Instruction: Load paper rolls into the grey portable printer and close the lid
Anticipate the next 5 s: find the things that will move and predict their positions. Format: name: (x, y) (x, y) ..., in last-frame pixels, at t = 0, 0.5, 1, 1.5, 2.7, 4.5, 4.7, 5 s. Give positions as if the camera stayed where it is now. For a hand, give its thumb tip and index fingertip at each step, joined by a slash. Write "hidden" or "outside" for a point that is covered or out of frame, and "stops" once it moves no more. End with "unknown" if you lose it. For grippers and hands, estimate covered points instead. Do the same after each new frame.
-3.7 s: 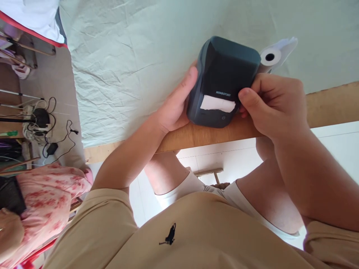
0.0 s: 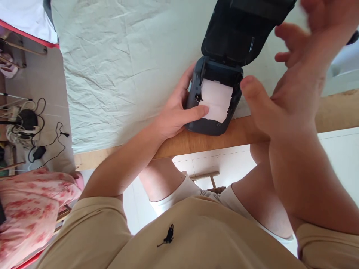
thick white paper roll with small core: (216, 99) (210, 114) (210, 114) (210, 114) (315, 44) hidden hidden (271, 63)
thin white paper roll with wide black core: (347, 51) (347, 51) (347, 51) (347, 51) hidden (244, 73) (227, 78) (213, 95)
left hand: (212, 104)/(204, 62) (209, 95)/(205, 68) (200, 77)/(206, 78) (193, 86)/(200, 85) (195, 85)/(206, 83) (204, 81)/(210, 83) (208, 85)/(209, 80) (206, 82)/(209, 84)

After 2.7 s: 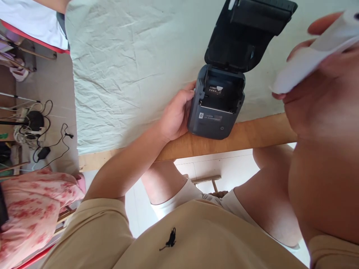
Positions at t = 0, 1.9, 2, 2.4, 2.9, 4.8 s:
thick white paper roll with small core: (317, 52) hidden hidden (270, 68) stops
thin white paper roll with wide black core: hidden (247, 78) (230, 83) (216, 100) (218, 117) (221, 104)
left hand: (199, 89)/(209, 88) (209, 86)/(214, 88) (212, 90)/(212, 85) (210, 87)/(212, 89) (219, 107)/(209, 85) (197, 67)/(223, 88)
right hand: (302, 44)/(301, 34) (230, 93)/(230, 67) (230, 93)/(222, 84) (217, 109)/(219, 115) (260, 86)/(257, 83) (237, 82)/(246, 107)

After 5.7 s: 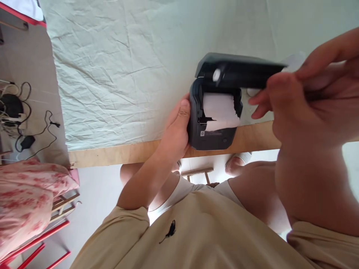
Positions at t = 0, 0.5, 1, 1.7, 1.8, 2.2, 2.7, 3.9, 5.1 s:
thick white paper roll with small core: (255, 90) (255, 90) (255, 90) (269, 84) (265, 89) (260, 95) (267, 90) (216, 109) (216, 132)
thin white paper roll with wide black core: (220, 108) (221, 113) (260, 95) (339, 58) stops
left hand: (188, 87)/(201, 101) (197, 93)/(208, 96) (189, 92)/(197, 101) (188, 93)/(198, 99) (189, 92)/(199, 99) (191, 92)/(197, 102) (188, 92)/(196, 101) (204, 97)/(206, 94) (216, 110)/(207, 91)
right hand: (258, 74)/(275, 98) (224, 116)/(222, 107) unknown

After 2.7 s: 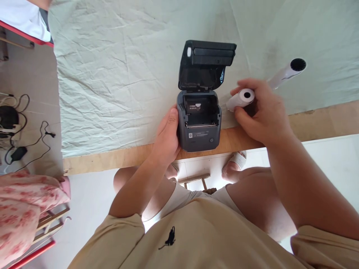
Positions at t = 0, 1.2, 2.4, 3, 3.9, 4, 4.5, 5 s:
thick white paper roll with small core: (241, 99) (199, 114) (201, 134) (201, 134) (206, 123) (213, 115) (248, 85) (239, 91)
left hand: (177, 101)/(185, 109) (188, 105)/(193, 103) (198, 115)/(194, 100) (175, 97)/(189, 110) (183, 102)/(193, 119) unknown
right hand: (231, 112)/(230, 85) (205, 114)/(204, 122) (206, 120)/(204, 89) (210, 126)/(211, 92) (212, 121)/(201, 108) (221, 115)/(214, 94) (226, 100)/(234, 85) (262, 77)/(287, 50)

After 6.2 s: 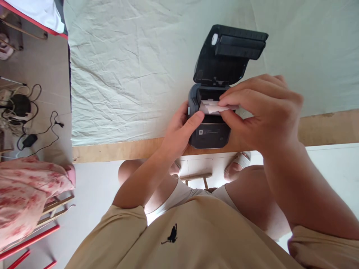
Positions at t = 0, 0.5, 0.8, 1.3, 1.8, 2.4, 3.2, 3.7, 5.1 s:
thin white paper roll with wide black core: (216, 107) (213, 115) (212, 116) (212, 121) (213, 134) (213, 134) (213, 134) (213, 134) (323, 58)
left hand: (203, 104)/(209, 103) (216, 121)/(201, 93) (214, 118)/(202, 92) (214, 114)/(200, 91) (215, 122)/(199, 94) (207, 107)/(207, 103) (192, 90)/(211, 105) (184, 90)/(194, 112) (189, 94)/(198, 108)
right hand: (229, 99)/(218, 110) (247, 97)/(247, 77) (219, 112)/(223, 82) (218, 123)/(228, 85) (230, 113)/(250, 120) (215, 115)/(243, 120) (217, 136)/(246, 117) (215, 130)/(247, 111) (277, 83)/(309, 58)

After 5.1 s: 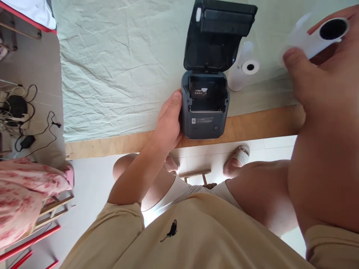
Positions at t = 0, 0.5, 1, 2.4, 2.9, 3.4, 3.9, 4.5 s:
thick white paper roll with small core: (245, 72) (243, 72) (239, 79) (209, 96) (207, 108) (205, 119) stops
thin white paper roll with wide black core: (317, 39) (296, 49) stops
left hand: (178, 82)/(190, 98) (180, 86)/(189, 97) (179, 88)/(188, 100) (198, 93)/(200, 96) (213, 112)/(192, 77) (202, 93)/(197, 87) (201, 92)/(202, 83) (172, 77)/(191, 86)
right hand: (272, 72)/(303, 43) (232, 91)/(236, 62) (228, 94)/(228, 72) (224, 94)/(214, 99) (227, 90)/(235, 52) (208, 109)/(208, 72) (208, 107)/(211, 68) (209, 114)/(215, 64)

